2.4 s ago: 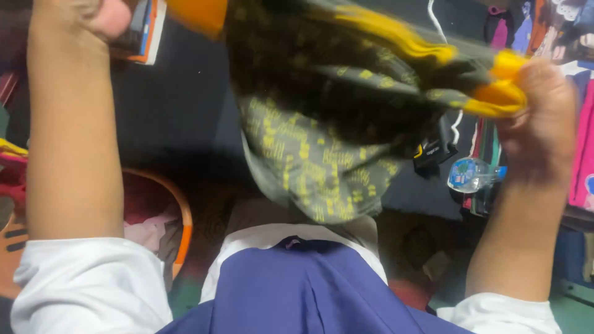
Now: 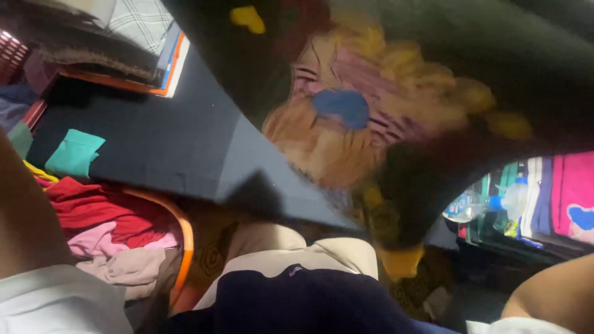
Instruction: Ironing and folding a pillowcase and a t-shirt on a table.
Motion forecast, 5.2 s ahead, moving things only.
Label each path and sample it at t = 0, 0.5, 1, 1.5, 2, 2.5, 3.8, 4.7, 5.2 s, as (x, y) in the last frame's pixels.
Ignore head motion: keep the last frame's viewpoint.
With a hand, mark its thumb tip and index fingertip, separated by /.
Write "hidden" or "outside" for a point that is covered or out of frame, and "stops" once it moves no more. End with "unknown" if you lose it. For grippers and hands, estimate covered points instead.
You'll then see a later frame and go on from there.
olive green t-shirt with yellow sleeves: hidden (246, 109) (306, 122) (299, 119) (297, 119) (298, 121) (294, 119) (297, 114) (294, 119)

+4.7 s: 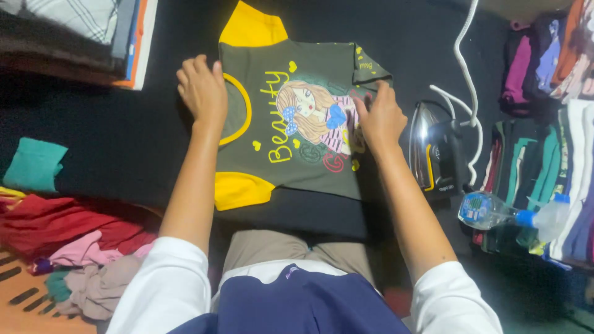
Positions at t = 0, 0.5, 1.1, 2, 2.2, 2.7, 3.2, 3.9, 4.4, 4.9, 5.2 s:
black and silver clothes iron: (434, 151) (434, 151) (434, 151) (429, 144) (428, 142) (340, 178) (367, 206) (377, 164) (408, 128) (389, 70) (306, 76)
left hand: (219, 65)/(204, 58) (214, 1)/(207, 3) (259, 77)/(237, 46) (210, 139)/(202, 138) (210, 137)/(202, 138) (209, 135)/(199, 138) (204, 136)/(195, 138) (248, 94)/(229, 70) (251, 92)/(232, 65) (241, 74)/(221, 49) (238, 73)/(221, 46)
right hand: (356, 100)/(379, 85) (390, 36)/(394, 32) (341, 130)/(365, 106) (434, 127)/(456, 116) (434, 123)/(465, 122) (336, 176)/(356, 164) (357, 199)/(380, 195) (380, 141)/(404, 143) (411, 109)/(435, 111) (385, 58)/(414, 43) (304, 71)/(325, 53)

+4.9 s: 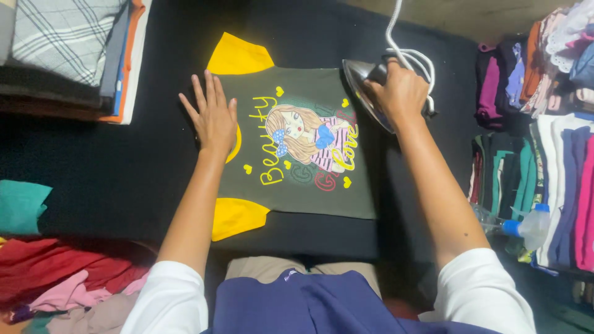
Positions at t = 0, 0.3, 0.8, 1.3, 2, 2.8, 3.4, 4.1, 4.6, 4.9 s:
olive green t-shirt with yellow sleeves: (295, 139) (286, 142) (284, 142) (287, 139) (294, 138) (341, 113) (368, 104) (331, 149) (322, 144) (312, 139)
black and silver clothes iron: (376, 93) (299, 101) (355, 93) (420, 107) (481, 136) stops
left hand: (234, 100)/(215, 77) (231, 98)/(215, 74) (228, 98)/(212, 73) (226, 97)/(211, 72) (220, 59)/(202, 45) outside (255, 128)/(261, 116) (233, 228)/(242, 226) (374, 155)/(387, 142) (397, 163)/(401, 136)
right hand: (370, 80)/(396, 67) (295, 95)/(314, 78) (349, 79)/(372, 69) (413, 88)/(440, 82) (386, 71)/(392, 47) (509, 51)/(513, 43) (461, 181)/(462, 172) (410, 224)/(409, 224) (398, 226)/(402, 230) (409, 217)/(416, 221)

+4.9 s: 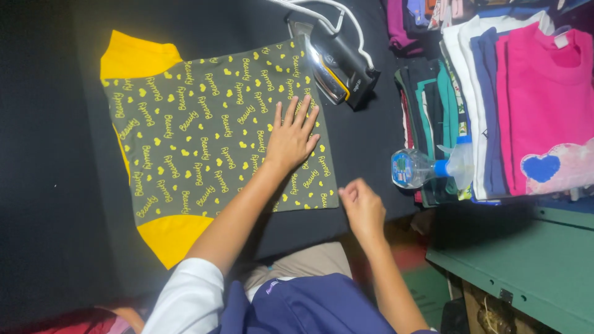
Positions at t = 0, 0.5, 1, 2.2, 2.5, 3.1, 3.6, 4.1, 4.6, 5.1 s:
olive green t-shirt with yellow sleeves: (221, 135) (229, 130) (228, 137) (228, 138) (229, 137) (226, 141) (231, 158) (230, 157) (232, 138) (223, 141)
black and silver clothes iron: (334, 63) (331, 55) (332, 39) (310, 85) (302, 87) (169, 106) (182, 124) (180, 148) (193, 188) (238, 188)
left hand: (319, 137)/(317, 108) (233, 118)/(217, 87) (108, 87)/(104, 93) (109, 80)/(97, 86) (110, 80)/(101, 86) (103, 86)/(97, 88) (148, 178)/(136, 188) (150, 192)/(140, 204) (150, 195)/(142, 206) (137, 208)/(133, 217)
right hand: (340, 191)/(349, 194) (337, 47)/(349, 30) (335, 37)/(351, 15) (300, 69)/(325, 61) (293, 76)/(316, 61) (152, 106)/(166, 84) (162, 121)/(178, 101) (167, 150)/(184, 132) (187, 197)/(196, 178) (233, 192)/(244, 174)

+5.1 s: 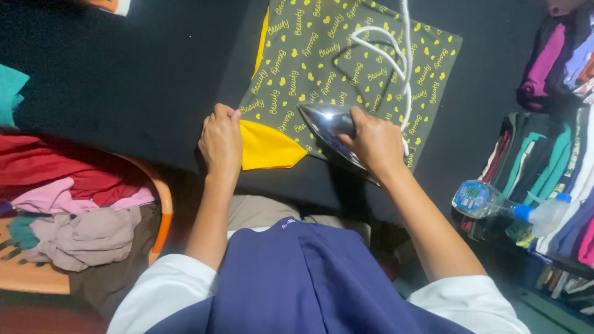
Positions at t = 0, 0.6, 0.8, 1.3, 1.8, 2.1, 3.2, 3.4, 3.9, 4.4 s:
olive green t-shirt with yellow sleeves: (345, 83) (352, 81) (349, 85) (349, 83) (348, 89) (350, 87) (353, 78) (354, 96) (355, 100) (352, 83)
black and silver clothes iron: (339, 135) (405, 170) (432, 164) (399, 135) (381, 54) (435, 81) (335, 103) (321, 61) (318, 68) (345, 145)
left hand: (239, 112)/(230, 118) (297, 99)/(285, 72) (295, 98)/(278, 67) (295, 99)/(278, 67) (293, 100)/(275, 68) (291, 100)/(275, 68) (266, 152)/(242, 116) stops
right hand: (338, 135)/(357, 123) (398, 162)/(424, 161) (427, 149)/(453, 158) (384, 130)/(411, 130) (370, 40)/(398, 36) (433, 61)/(461, 64) (325, 105)/(346, 91) (312, 57)/(337, 42) (310, 65)/(333, 50) (340, 151)/(360, 130)

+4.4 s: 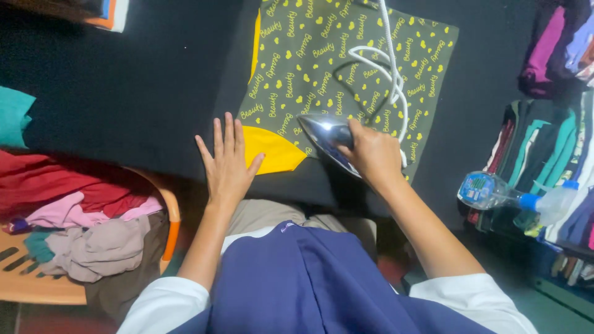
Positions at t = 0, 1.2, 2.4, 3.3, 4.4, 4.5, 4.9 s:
olive green t-shirt with yellow sleeves: (343, 79) (346, 84) (358, 37) (339, 53) (347, 79) (348, 78) (341, 74)
black and silver clothes iron: (336, 141) (504, 110) stops
left hand: (261, 155)/(235, 119) (254, 159)/(253, 151) (261, 43)/(258, 8) outside (270, 55)/(278, 52) (260, 56)/(271, 67) (287, 31)/(299, 16)
right hand: (335, 147)/(353, 125) (406, 154)/(427, 133) (433, 81)/(447, 75) (456, 18)/(456, 1) (442, 106)/(438, 92) (442, 105)/(440, 96) (443, 73)/(444, 50)

